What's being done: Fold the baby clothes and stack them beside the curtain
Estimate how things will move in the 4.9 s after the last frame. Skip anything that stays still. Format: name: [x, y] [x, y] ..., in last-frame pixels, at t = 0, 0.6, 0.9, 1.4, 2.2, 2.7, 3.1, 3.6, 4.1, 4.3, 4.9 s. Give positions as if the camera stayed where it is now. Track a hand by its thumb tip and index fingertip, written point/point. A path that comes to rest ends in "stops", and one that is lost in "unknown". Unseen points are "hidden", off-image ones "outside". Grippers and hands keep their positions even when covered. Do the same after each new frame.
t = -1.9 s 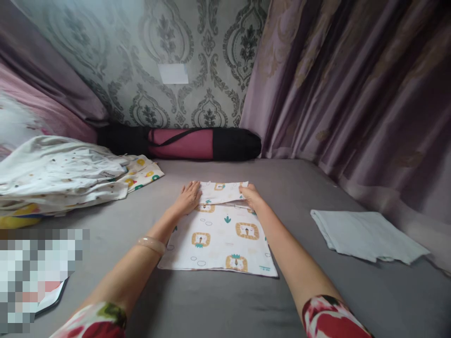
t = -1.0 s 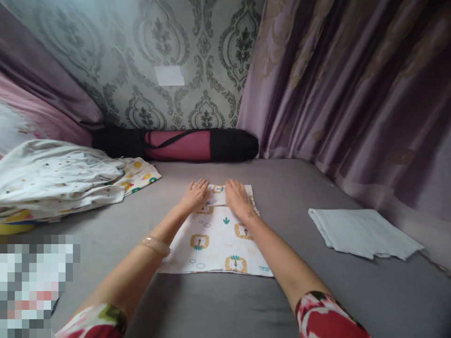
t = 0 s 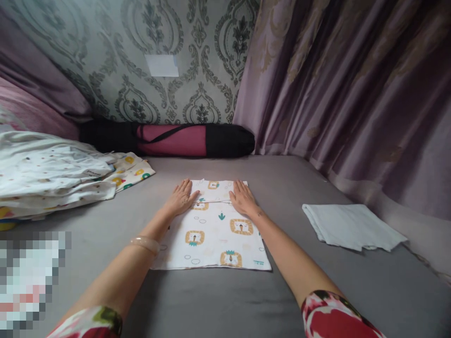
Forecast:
left hand: [198, 192]/[192, 183] [187, 208]/[186, 196] [185, 207]/[185, 197] [180, 208]/[180, 209] [179, 209]/[179, 209] [180, 210]/[187, 199] [186, 210]/[186, 198] [186, 210]/[188, 200] [192, 269]/[202, 245] [171, 274]/[184, 255] [155, 269]/[164, 265]
right hand: [230, 192]/[235, 182] [228, 192]/[226, 183] [219, 189]/[218, 181] [208, 190]/[208, 182] [181, 185]/[187, 177] [191, 190]/[198, 181] [216, 189]/[221, 180] [224, 206]/[225, 191] [240, 285]/[223, 264] [256, 291]/[239, 268] [270, 270]/[256, 265]

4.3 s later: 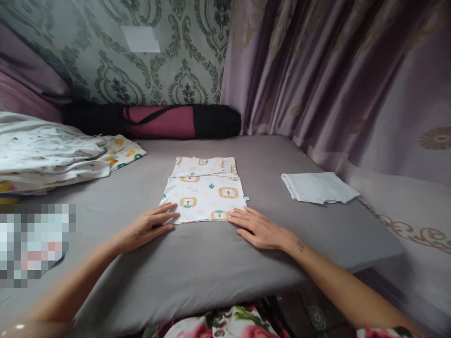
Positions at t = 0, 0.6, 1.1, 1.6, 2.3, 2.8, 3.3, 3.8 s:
white lion-print baby shirt: [205, 190] [204, 190] [203, 182] [206, 173] stops
left hand: [171, 227]/[180, 215] [157, 224]/[164, 223] [163, 205]/[163, 200] [170, 162]/[172, 165] [176, 160]/[176, 160] [179, 158]/[174, 158] [206, 171]/[203, 163] [198, 166]/[198, 160]
right hand: [239, 232]/[226, 218] [251, 218]/[240, 216] [249, 198]/[244, 200] [238, 162]/[237, 162] [234, 158]/[234, 158] [234, 157]/[237, 160] [209, 167]/[209, 159] [205, 167]/[205, 159]

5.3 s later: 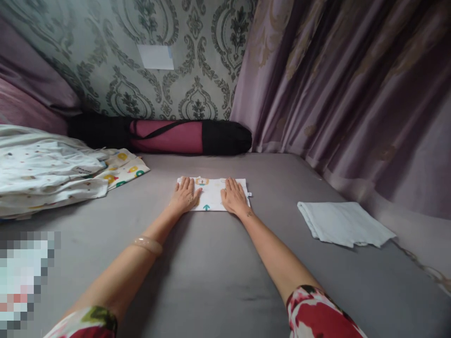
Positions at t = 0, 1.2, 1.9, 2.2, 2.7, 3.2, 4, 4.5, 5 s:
left hand: [199, 191]/[192, 181] [180, 198]/[179, 188] [178, 197]/[180, 189] [178, 197]/[180, 189] [175, 196]/[177, 188] [173, 194]/[176, 188] [170, 189]/[170, 186] [189, 183]/[191, 178] [188, 180]/[188, 179]
right hand: [224, 191]/[227, 180] [230, 190]/[234, 181] [213, 190]/[216, 180] [203, 192]/[206, 182] [191, 191]/[196, 180] [181, 191]/[187, 179] [196, 181]/[198, 172] [235, 182]/[233, 181] [235, 183]/[234, 180]

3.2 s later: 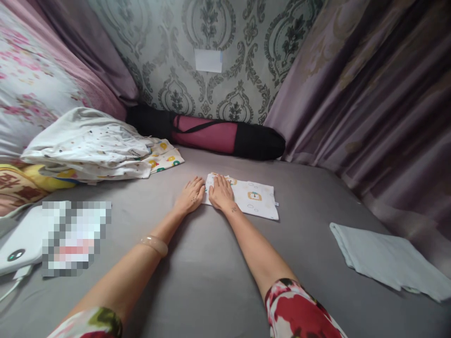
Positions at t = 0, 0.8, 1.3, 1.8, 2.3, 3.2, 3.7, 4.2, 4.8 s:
white lion-print baby shirt: [240, 197] [236, 197] [236, 196] [237, 194] [247, 181] [237, 226] [234, 222] stops
left hand: [204, 188]/[206, 182] [201, 183]/[200, 179] [218, 180]/[219, 175] [218, 177]/[217, 176] [222, 168]/[222, 162] [220, 225]/[222, 215] [230, 219]/[230, 206] [233, 219]/[235, 207] [222, 218]/[218, 204]
right hand: [211, 186]/[216, 176] [227, 180]/[228, 171] [262, 188]/[259, 186] [263, 189]/[262, 186] [284, 185]/[279, 181] [263, 232]/[251, 223] [235, 222]/[232, 206] [238, 218]/[235, 205] [252, 216]/[252, 204]

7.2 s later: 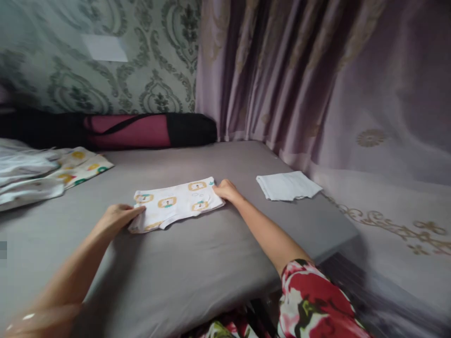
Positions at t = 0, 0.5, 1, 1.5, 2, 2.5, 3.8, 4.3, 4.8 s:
white lion-print baby shirt: [178, 204] [181, 201] [289, 175] [342, 160] [326, 163] [319, 162] [303, 166] [269, 171] [269, 171]
left hand: [149, 208]/[138, 217] [152, 190]/[146, 194] [233, 165]/[228, 167] [274, 173]/[273, 172] [268, 182]/[267, 181] [269, 184]/[267, 184] [196, 193]/[197, 192] [117, 201]/[122, 200] outside
right hand: [213, 188]/[216, 193] [213, 193]/[214, 192] [276, 180]/[277, 179] [317, 173]/[317, 171] [317, 179]/[316, 177] [315, 181]/[314, 180] [274, 184]/[272, 177] unknown

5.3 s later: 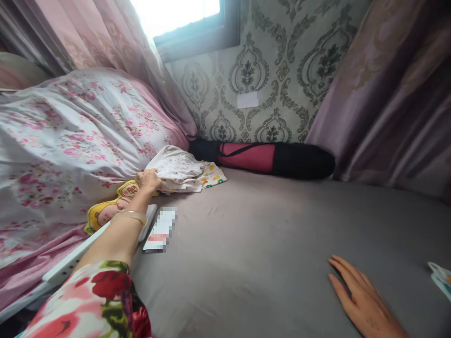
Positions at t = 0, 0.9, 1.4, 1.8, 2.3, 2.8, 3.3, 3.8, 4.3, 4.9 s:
white speckled baby top with ties: [176, 173] [215, 177] [256, 210] [279, 225] [287, 240] [287, 238] [282, 245] [291, 236] [293, 233] [287, 227]
left hand: [159, 180]/[158, 173] [219, 141]/[216, 145] [299, 175]/[289, 181] [292, 193]/[291, 207] [289, 238]/[295, 226] [306, 218]/[301, 219] [322, 225]/[315, 226] [281, 227]/[277, 230] [284, 235]/[280, 236] [275, 209]/[268, 209]
right hand: [332, 279]/[328, 261] [331, 278]/[326, 262] [302, 246]/[306, 223] [341, 220]/[331, 210] [349, 230]/[337, 225] [362, 249]/[358, 256] [321, 231]/[315, 232] [336, 216]/[328, 221] [344, 215]/[335, 219] [354, 217]/[344, 221]

